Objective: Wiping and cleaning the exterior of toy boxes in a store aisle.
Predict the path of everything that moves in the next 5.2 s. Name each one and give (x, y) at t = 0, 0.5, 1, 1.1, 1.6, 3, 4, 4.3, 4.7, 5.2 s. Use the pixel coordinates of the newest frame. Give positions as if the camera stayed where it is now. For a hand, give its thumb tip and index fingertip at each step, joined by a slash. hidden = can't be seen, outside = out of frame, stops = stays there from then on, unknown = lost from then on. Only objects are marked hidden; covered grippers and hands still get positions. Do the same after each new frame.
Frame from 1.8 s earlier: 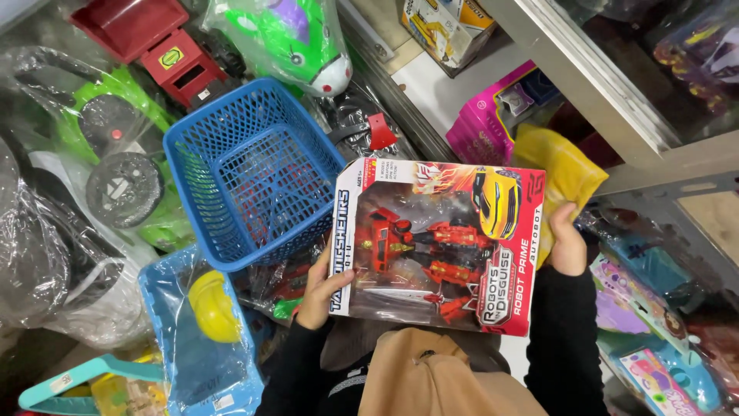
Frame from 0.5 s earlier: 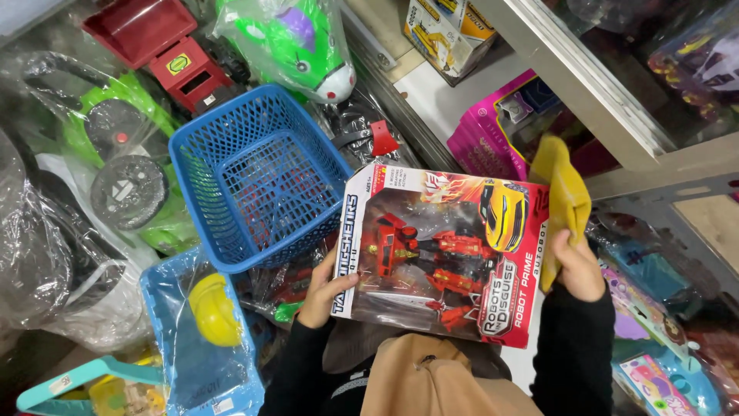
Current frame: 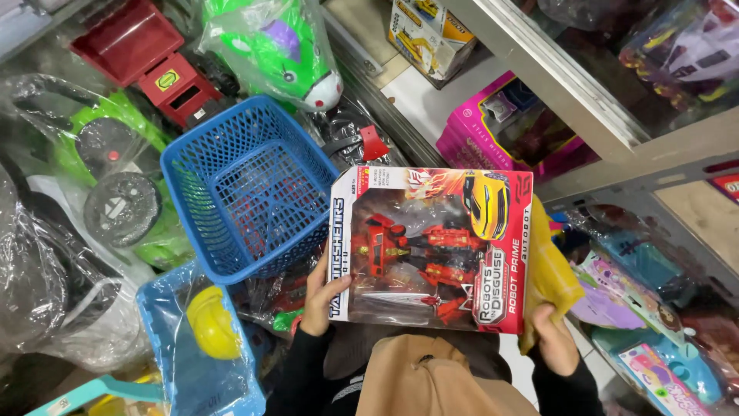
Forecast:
folded yellow cloth: (550, 273) (551, 258) (541, 198) (551, 227) (556, 220) (554, 189) (543, 309) (551, 237) (550, 226) (549, 234)
left hand: (347, 280)/(341, 239) (351, 283)/(347, 245) (347, 280)/(342, 238) (347, 281)/(343, 240) (350, 282)/(344, 242) (350, 283)/(343, 238) (347, 278)/(344, 239) (345, 280)/(348, 252) (348, 281)/(345, 244) (347, 283)/(342, 245)
right hand: (544, 303)/(527, 292) (547, 282)/(529, 266) (542, 225)/(525, 224) (543, 236)/(519, 229) (551, 235)/(523, 227) (560, 226)/(533, 217) (554, 313)/(526, 294) (548, 263)/(534, 259) (552, 230)/(518, 221) (552, 241)/(524, 230)

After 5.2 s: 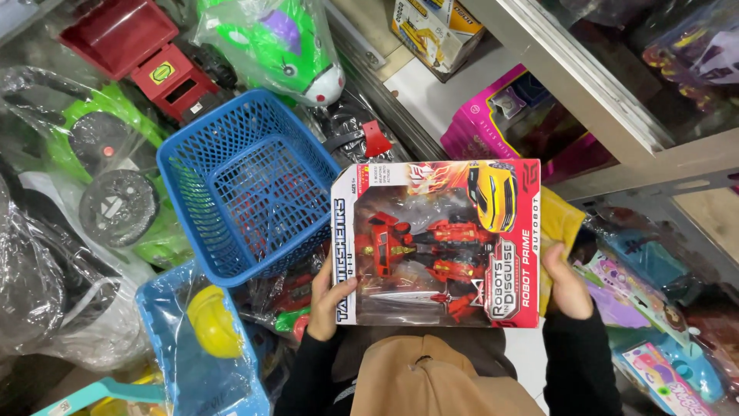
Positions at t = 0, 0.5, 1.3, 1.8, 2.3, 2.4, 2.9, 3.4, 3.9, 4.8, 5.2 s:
red and white robot toy box: (436, 244) (434, 237) (439, 253) (457, 250) (458, 253) (454, 251) (451, 247) (447, 244) stops
folded yellow cloth: (559, 231) (562, 278) (526, 168) (563, 232) (567, 213) (557, 176) (542, 289) (543, 301) (547, 167) (539, 167) (546, 259)
left hand: (352, 282)/(346, 242) (358, 285)/(334, 236) (358, 255)/(364, 212) (383, 300)/(369, 234) (383, 303)/(370, 237) (385, 303)/(371, 237) (381, 299)/(365, 234) (380, 299)/(362, 237) (383, 303)/(365, 241) (383, 302)/(361, 241) (379, 301)/(358, 239)
right hand: (563, 240)/(532, 227) (560, 286)/(543, 261) (542, 193)/(541, 171) (559, 251)/(553, 223) (559, 237)/(547, 213) (558, 209)/(541, 190) (539, 304)/(516, 292) (540, 326)/(528, 301) (539, 207)/(531, 183) (539, 202)/(530, 195) (540, 290)/(528, 269)

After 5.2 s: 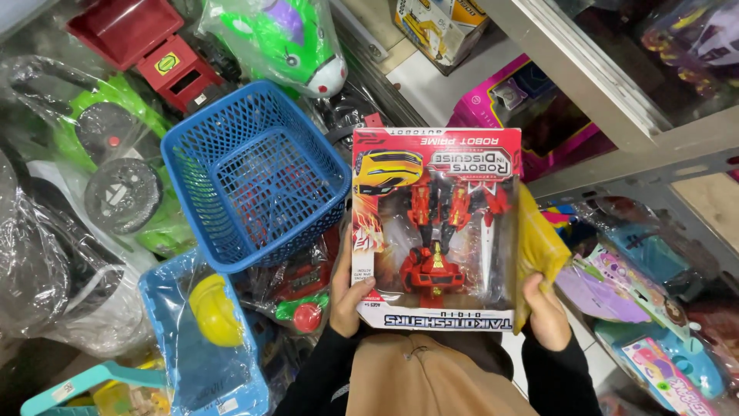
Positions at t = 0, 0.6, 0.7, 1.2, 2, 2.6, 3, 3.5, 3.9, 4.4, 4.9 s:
red and white robot toy box: (435, 229) (432, 225) (430, 218) (434, 176) (439, 230) (434, 228) (434, 230) (439, 235) (439, 237) (441, 233) (461, 220)
folded yellow cloth: (539, 248) (541, 291) (539, 278) (535, 233) (554, 153) (531, 295) (530, 282) (540, 250) (545, 205) (543, 243) (568, 222)
left hand: (370, 283)/(352, 224) (370, 281)/(350, 222) (371, 280)/(349, 221) (365, 236)/(346, 180) (368, 289)/(355, 226) (368, 284)/(352, 222) (367, 285)/(353, 223) (368, 289)/(356, 227) (369, 287)/(356, 224) (353, 278)/(354, 229) (371, 253)/(372, 234)
right hand: (532, 278)/(522, 259) (539, 321)/(525, 290) (541, 312)/(526, 284) (535, 262)/(527, 234) (558, 181)/(541, 153) (532, 313)/(520, 293) (529, 310)/(508, 305) (533, 284)/(528, 245) (545, 211)/(528, 190) (539, 272)/(514, 256) (568, 256)/(542, 244)

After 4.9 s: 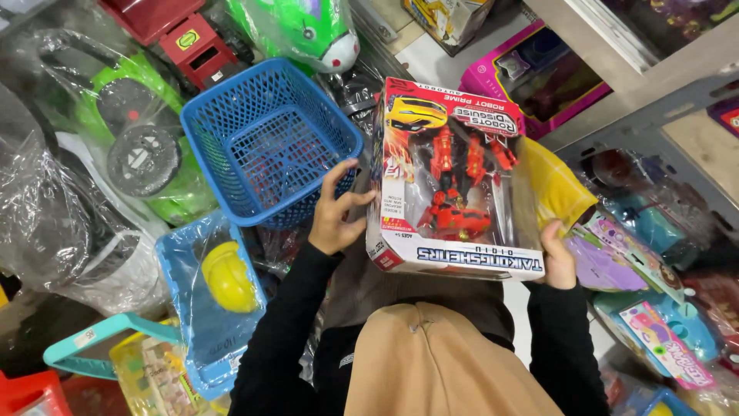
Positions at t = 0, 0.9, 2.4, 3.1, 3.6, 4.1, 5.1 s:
red and white robot toy box: (455, 183) (505, 177) (429, 205) (425, 205) stops
folded yellow cloth: (558, 188) (698, 101) (417, 172) (406, 173) (448, 238) (482, 234) (395, 211)
left hand: (369, 211)/(370, 188) (421, 178)/(399, 95) (359, 201)/(352, 145) (354, 200)/(348, 152) (352, 192)/(346, 149) (351, 189)/(348, 142) (334, 180)/(350, 149)
right hand: (557, 220)/(533, 211) (670, 185)/(643, 146) (415, 220)/(378, 183) (407, 221)/(364, 184) (449, 286)/(402, 252) (458, 294)/(427, 256) (397, 271)/(348, 251)

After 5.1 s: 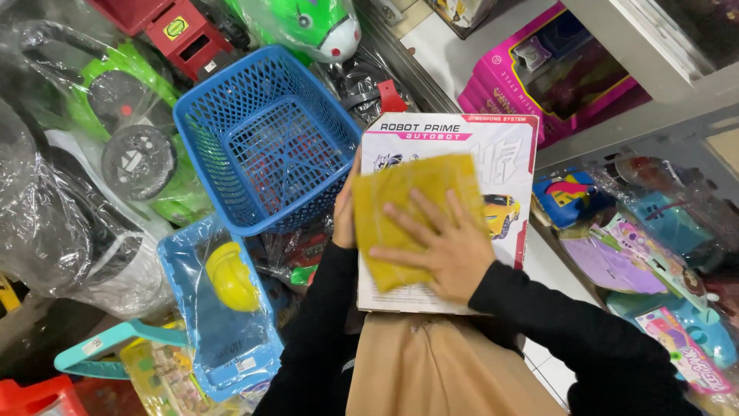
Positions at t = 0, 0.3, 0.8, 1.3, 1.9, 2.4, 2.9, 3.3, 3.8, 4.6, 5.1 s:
red and white robot toy box: (446, 214) (448, 211) (447, 215) (448, 211) (446, 209) (440, 193) (444, 196) (441, 197) (444, 198) (440, 199) (437, 203)
folded yellow cloth: (418, 220) (429, 204) (440, 131) (493, 195) (510, 246) (451, 268) (436, 223) (439, 184) (440, 153) (523, 119) (477, 260)
left hand: (350, 186)/(366, 146) (362, 220)/(362, 152) (376, 223)/(363, 157) (374, 210)/(351, 149) (371, 205)/(343, 147) (365, 197)/(350, 138) (348, 184)/(356, 146) (356, 202)/(354, 151) (372, 232)/(356, 153) (368, 227)/(355, 155) (362, 221)/(349, 151)
right hand: (419, 285)/(367, 265) (431, 260)/(378, 238) (421, 197)/(381, 150) (470, 249)/(443, 199) (494, 297)/(457, 250) (458, 315)/(410, 284) (424, 289)/(377, 261) (429, 250)/(381, 210) (436, 228)/(382, 190) (483, 193)/(455, 151) (473, 294)/(439, 263)

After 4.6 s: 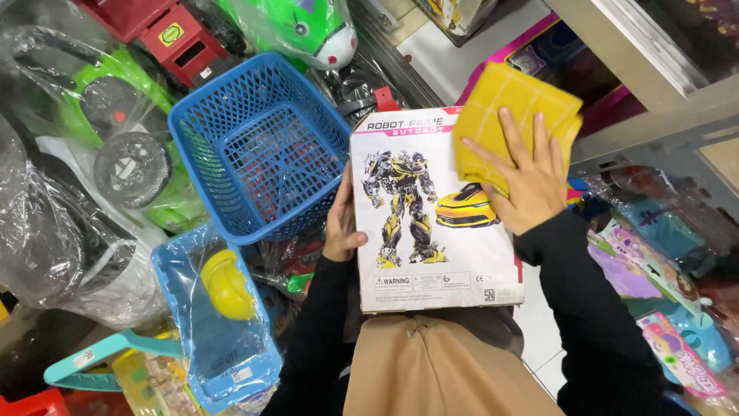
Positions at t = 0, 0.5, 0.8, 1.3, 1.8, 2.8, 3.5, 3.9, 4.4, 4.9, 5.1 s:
folded yellow cloth: (517, 129) (474, 268) (494, 264) (457, 264) (419, 246) (398, 170) (486, 137) (498, 222) (459, 293) (476, 226) (500, 161)
left hand: (366, 237)/(352, 165) (360, 231)/(346, 160) (359, 233)/(346, 163) (360, 230)/(349, 160) (353, 215)/(350, 163) (367, 252)/(355, 175) (367, 244)/(349, 163) (365, 242)/(350, 163) stops
right hand: (479, 202)/(451, 161) (471, 303)/(437, 272) (486, 323)/(445, 281) (459, 321)/(411, 293) (425, 298)/(373, 279) (406, 222)/(355, 193) (450, 201)/(427, 157) (476, 282)/(440, 243) (473, 334)/(426, 308) (472, 278)/(430, 245) (466, 228)/(441, 181)

